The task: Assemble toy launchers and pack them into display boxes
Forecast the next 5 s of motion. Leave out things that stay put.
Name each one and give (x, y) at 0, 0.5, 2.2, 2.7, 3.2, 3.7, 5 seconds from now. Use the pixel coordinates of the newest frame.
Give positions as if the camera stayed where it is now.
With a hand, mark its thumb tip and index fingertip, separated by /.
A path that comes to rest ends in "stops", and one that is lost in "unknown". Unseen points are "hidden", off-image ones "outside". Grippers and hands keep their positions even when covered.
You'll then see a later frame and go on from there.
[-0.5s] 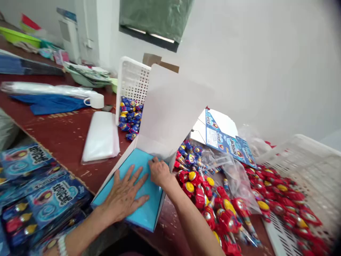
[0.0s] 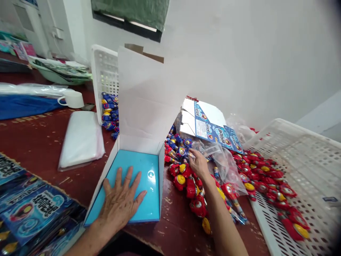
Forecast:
red and yellow toy launcher: hidden hidden (100, 172) (101, 179) (95, 176) (90, 174) (130, 153)
red and yellow toy launcher: hidden hidden (223, 167) (139, 144) (135, 144) (135, 150) (146, 153)
left hand: (142, 189)/(141, 172) (142, 192)/(145, 177) (115, 176)/(100, 159) (103, 189)/(105, 161) unknown
right hand: (191, 157)/(188, 150) (184, 172)/(183, 163) (210, 165)/(219, 150) (134, 143)/(139, 133) (131, 145)/(136, 135) (129, 152)/(135, 142) (190, 194)/(187, 178)

